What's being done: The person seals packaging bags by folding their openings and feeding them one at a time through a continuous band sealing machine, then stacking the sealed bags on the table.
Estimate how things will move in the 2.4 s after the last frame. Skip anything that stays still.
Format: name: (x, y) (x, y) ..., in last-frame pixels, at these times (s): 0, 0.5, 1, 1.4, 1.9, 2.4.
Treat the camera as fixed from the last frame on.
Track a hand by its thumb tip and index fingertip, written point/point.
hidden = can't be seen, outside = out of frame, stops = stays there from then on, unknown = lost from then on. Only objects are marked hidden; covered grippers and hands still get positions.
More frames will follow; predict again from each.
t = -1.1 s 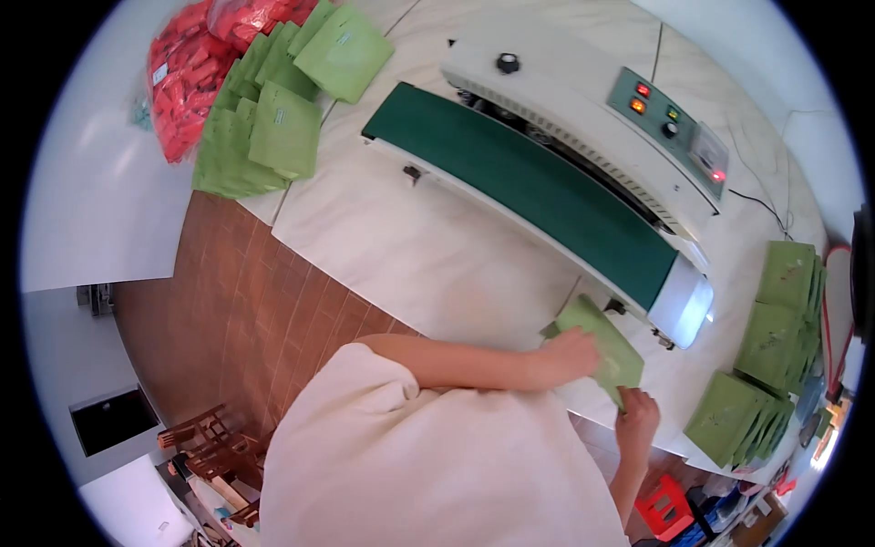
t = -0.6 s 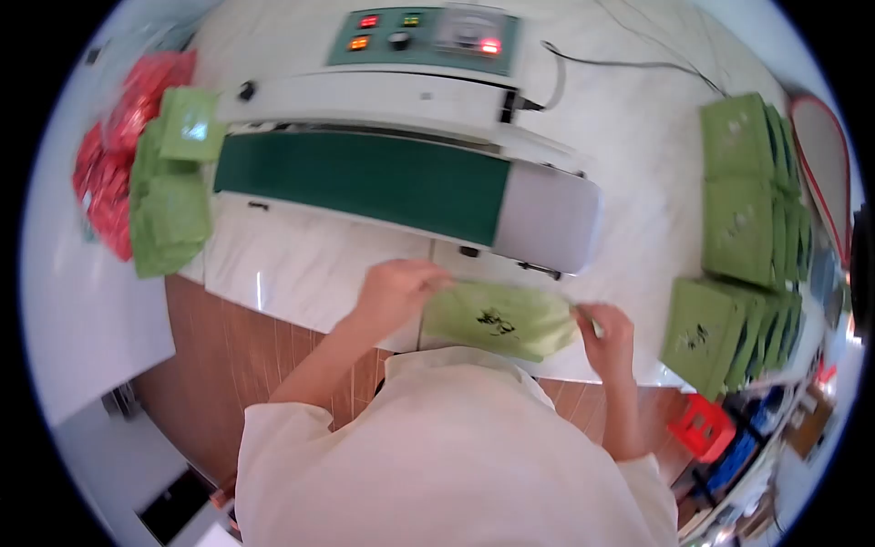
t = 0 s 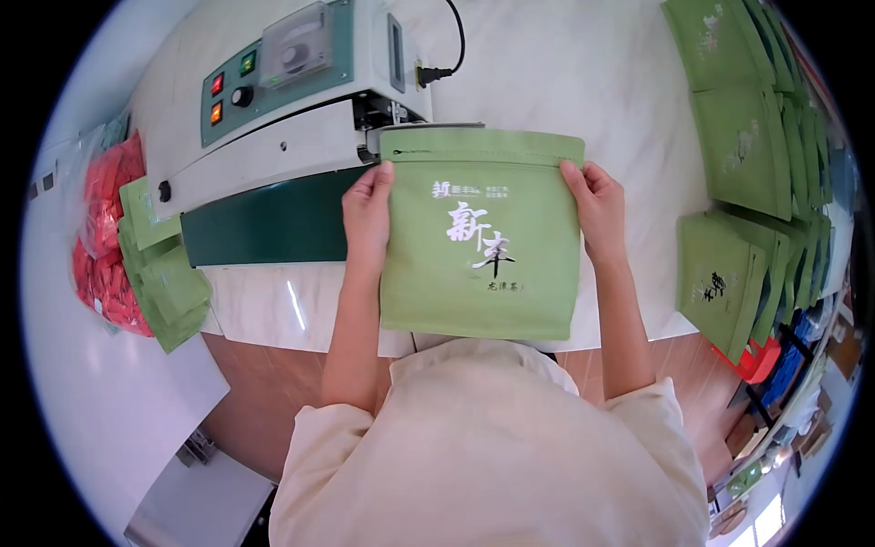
green printed pouch: (480, 234) (443, 230) (408, 227) (395, 230) (377, 232) (357, 233)
left hand: (386, 164)/(399, 170) (343, 168)/(360, 172) (309, 181)/(322, 181) (283, 275)/(280, 259) (295, 323)/(287, 311) (345, 331)/(342, 320)
right hand: (566, 163)/(559, 175) (523, 156)/(520, 172) (487, 154)/(487, 170) (465, 153)/(468, 165) (437, 153)/(443, 166) (413, 154)/(419, 168)

